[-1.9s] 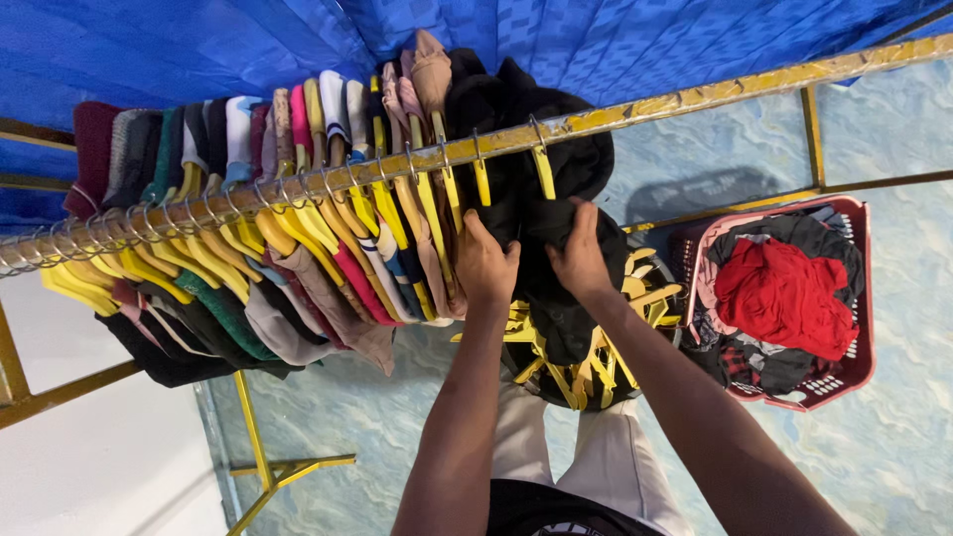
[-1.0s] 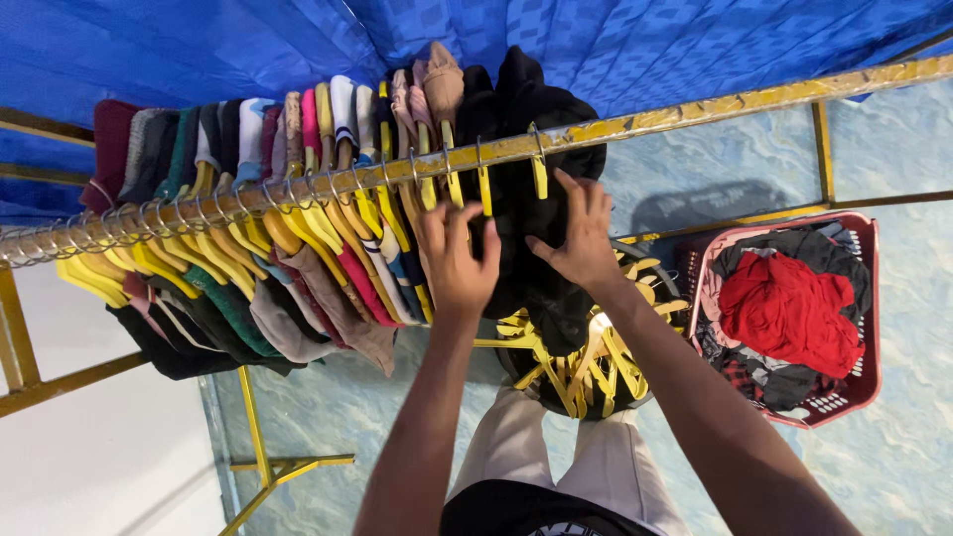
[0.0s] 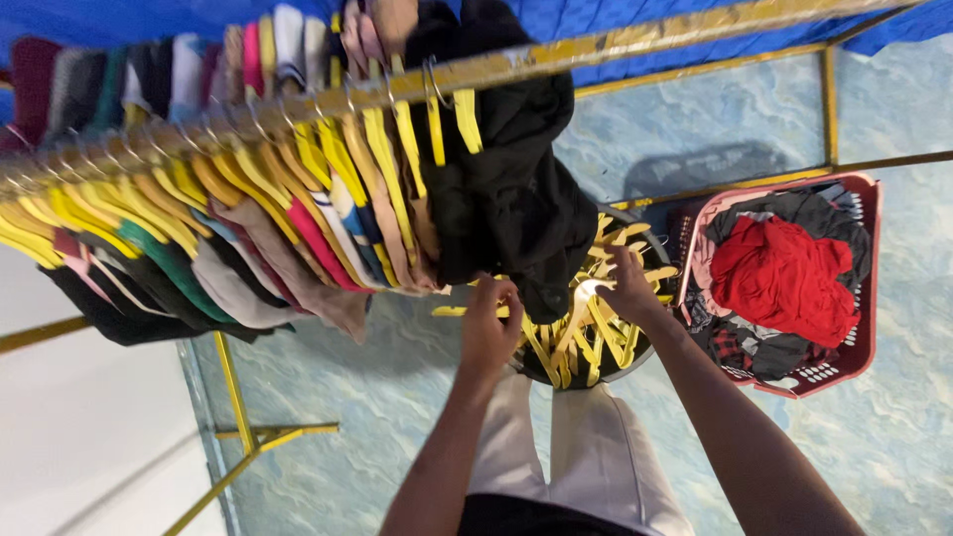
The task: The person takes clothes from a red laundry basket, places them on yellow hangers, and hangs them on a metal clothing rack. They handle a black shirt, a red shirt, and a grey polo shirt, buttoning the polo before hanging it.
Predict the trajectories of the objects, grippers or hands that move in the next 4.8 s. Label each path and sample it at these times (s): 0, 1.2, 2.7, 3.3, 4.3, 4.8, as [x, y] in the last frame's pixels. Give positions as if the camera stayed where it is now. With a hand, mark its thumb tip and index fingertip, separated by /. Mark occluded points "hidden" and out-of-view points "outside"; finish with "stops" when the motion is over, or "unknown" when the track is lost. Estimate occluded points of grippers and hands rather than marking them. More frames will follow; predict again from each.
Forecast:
black hoodie on a yellow hanger: [518, 171] [502, 204] [516, 149] [524, 238] stops
left hand: [514, 299]/[510, 292] [520, 269]/[507, 259] [470, 269]/[453, 234] [504, 323]/[497, 298] [600, 434]/[592, 422] [575, 388]/[570, 383]
right hand: [597, 288]/[606, 250] [566, 230]/[570, 204] [505, 271]/[528, 230] [584, 344]/[585, 323] [699, 408]/[693, 394] [660, 377]/[655, 364]

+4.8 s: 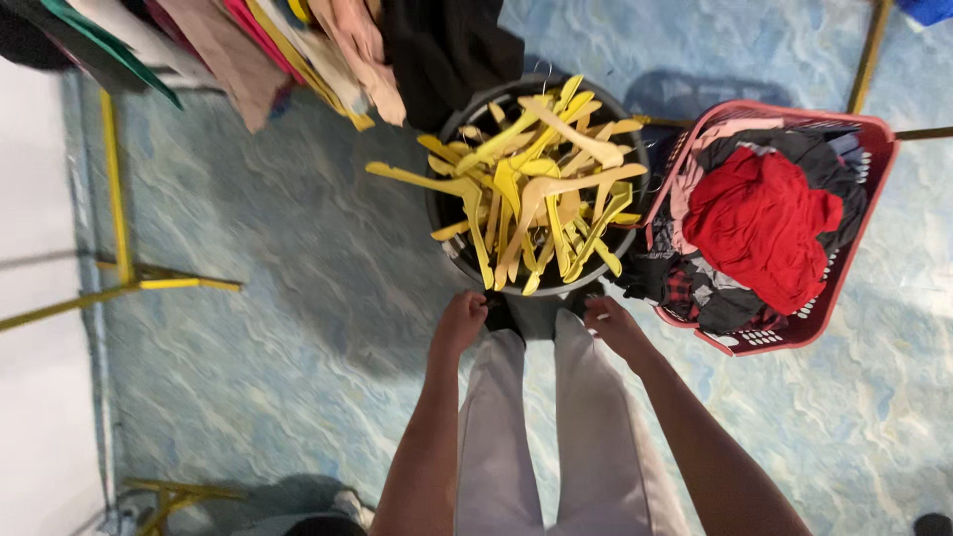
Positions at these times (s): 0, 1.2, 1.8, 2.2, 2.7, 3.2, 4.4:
yellow hanger: [465, 191] [453, 180] [453, 203] [481, 241] [521, 369] [767, 484] [846, 300]
left hand: [484, 307]/[481, 300] [501, 251]/[486, 237] [502, 275]/[490, 266] [471, 303]/[461, 299] [546, 336]/[526, 306] [709, 403]/[702, 389] [657, 304]/[660, 293]
right hand: [587, 318]/[586, 303] [495, 239]/[489, 219] [482, 252]/[483, 239] [520, 278]/[516, 269] [566, 361]/[556, 337] [700, 418]/[699, 392] [785, 327]/[792, 306]

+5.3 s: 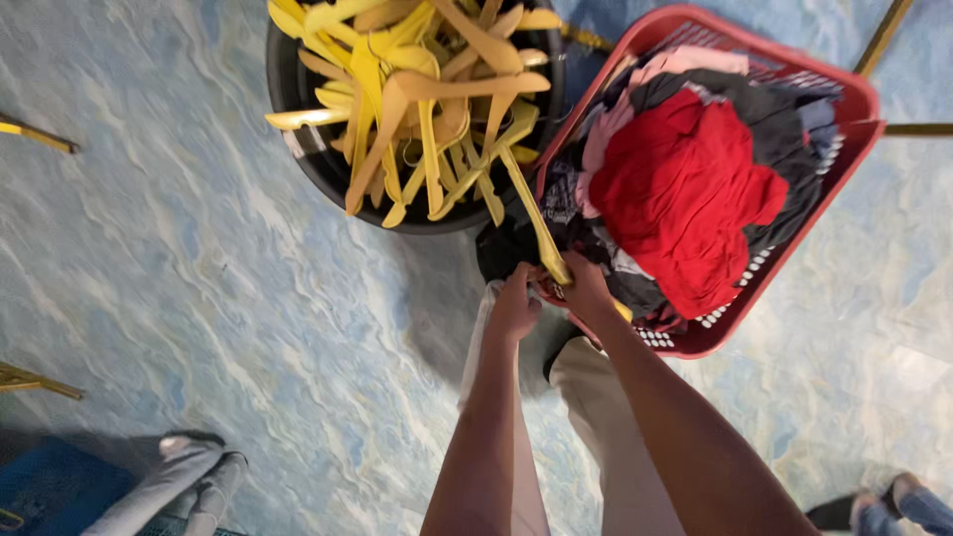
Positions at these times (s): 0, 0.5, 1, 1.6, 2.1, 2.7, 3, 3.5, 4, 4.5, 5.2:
yellow hanger: [548, 250] [670, 284] [781, 324] outside outside outside outside [918, 226] outside outside outside
black printed shirt: [509, 246] [567, 285] [670, 348] outside [921, 451] [917, 370] [833, 288] [802, 259] [900, 284] outside [887, 230]
left hand: [534, 301]/[535, 273] [600, 380]/[581, 335] [625, 407]/[598, 399] outside outside [865, 269]/outside [902, 200]/[847, 157] [945, 156]/[825, 140] outside [897, 291]/outside outside
right hand: [558, 277]/[551, 260] [635, 337]/[632, 326] [716, 428]/[738, 424] [874, 510]/[884, 489] outside outside outside [908, 245]/[946, 257] unknown

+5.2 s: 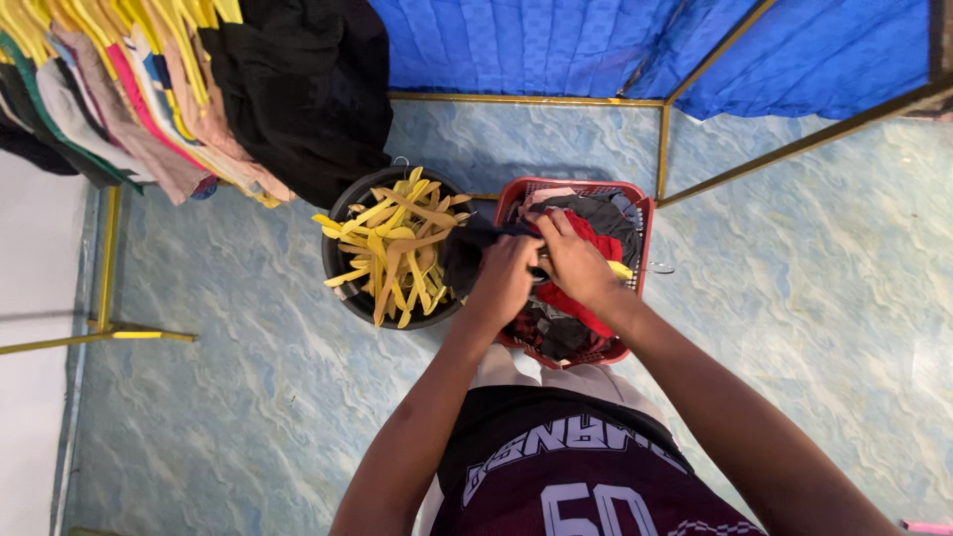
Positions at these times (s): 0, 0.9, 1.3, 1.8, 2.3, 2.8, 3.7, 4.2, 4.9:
yellow hanger: [614, 270] [526, 262] [548, 255] [607, 230] [600, 231] [569, 238] [516, 234] [544, 249] [572, 253]
black printed shirt: [479, 253] [498, 258] [520, 249] [551, 257] [562, 253] [454, 248] [477, 238] [509, 246] [533, 258]
left hand: [527, 269]/[540, 244] [493, 254]/[483, 248] [527, 263]/[525, 237] [545, 249]/[545, 229] [571, 236]/[565, 224] [561, 236]/[553, 218] [479, 214]/[473, 217] [526, 226]/[523, 217] [545, 223]/[531, 218]
right hand: [539, 260]/[538, 228] [536, 267]/[510, 238] [547, 261]/[539, 229] [606, 246]/[643, 234] [607, 236]/[610, 224] [550, 246]/[557, 238] [517, 243]/[522, 233] [527, 256]/[532, 236] [570, 276]/[574, 262]

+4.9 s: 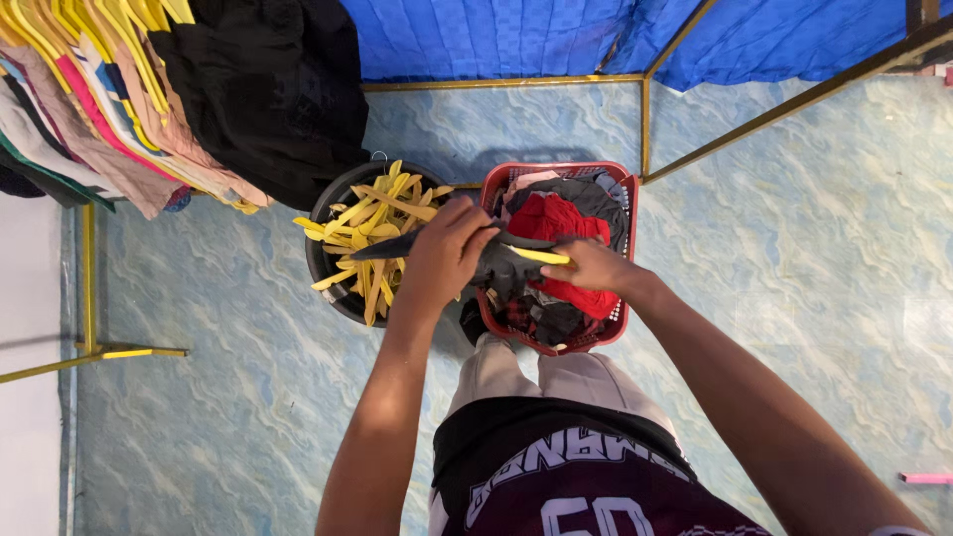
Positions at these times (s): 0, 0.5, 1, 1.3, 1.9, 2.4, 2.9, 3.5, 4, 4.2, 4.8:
yellow hanger: [536, 255] [488, 254] [474, 255] [508, 258] [533, 241] [528, 242] [505, 249] [501, 245] [491, 238] stops
black printed shirt: [497, 262] [470, 254] [464, 240] [420, 215] [436, 219] [439, 230] [435, 233] [425, 235] [415, 239] [416, 240] [411, 224]
left hand: [497, 230]/[483, 226] [454, 229]/[449, 220] [444, 223]/[453, 209] [495, 256]/[507, 239] [505, 246]/[514, 228] [497, 242]/[502, 234] [485, 249]/[498, 243] [492, 245]/[498, 242] [473, 241]/[486, 235] [479, 238]/[489, 235] [490, 240]/[499, 216]
right hand: [540, 275]/[546, 260] [507, 277]/[520, 271] [490, 278]/[504, 271] [493, 267]/[499, 251] [555, 266]/[560, 252] [563, 265]/[571, 254] [560, 267]/[558, 241] [538, 266]/[538, 218] [552, 244]/[551, 230] [537, 247]/[532, 236] [508, 250]/[512, 233]

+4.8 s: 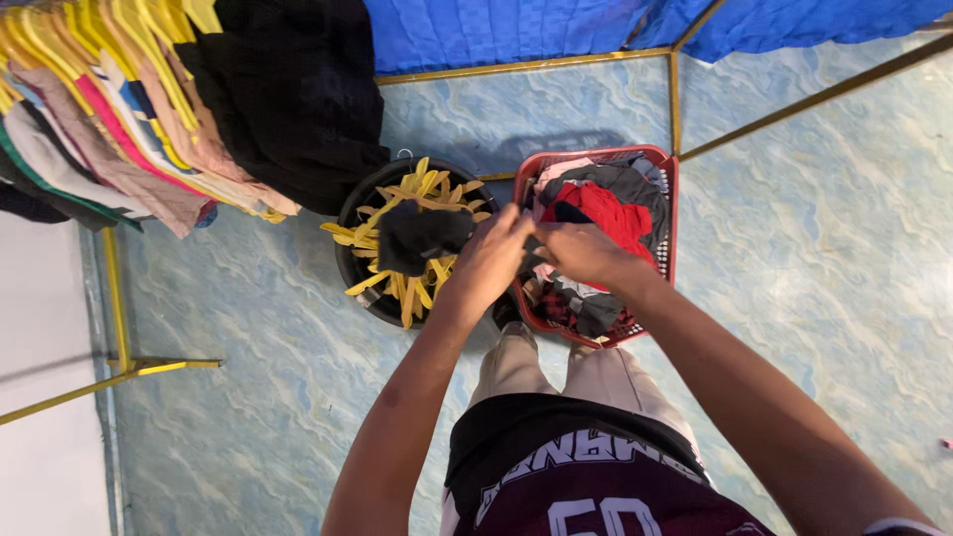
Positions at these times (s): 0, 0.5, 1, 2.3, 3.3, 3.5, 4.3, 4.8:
yellow hanger: [518, 241] [521, 236] [515, 239] [659, 247] [493, 198] [442, 195] [405, 145] [377, 56]
black printed shirt: [439, 238] [488, 235] [471, 241] [642, 278] [467, 264] [417, 256] [396, 188] [396, 116]
left hand: [523, 250]/[530, 225] [466, 202]/[457, 200] [437, 204]/[440, 209] [602, 299]/[602, 252] [400, 282]/[380, 257] [331, 288]/[316, 271] [346, 192]/[333, 183] [321, 95]/[302, 62]
right hand: [537, 256]/[539, 237] [542, 250]/[552, 239] [536, 258]/[537, 243] [699, 259]/[695, 251] [553, 219]/[543, 197] [503, 216]/[499, 194] [449, 163]/[448, 136] [432, 104]/[420, 87]

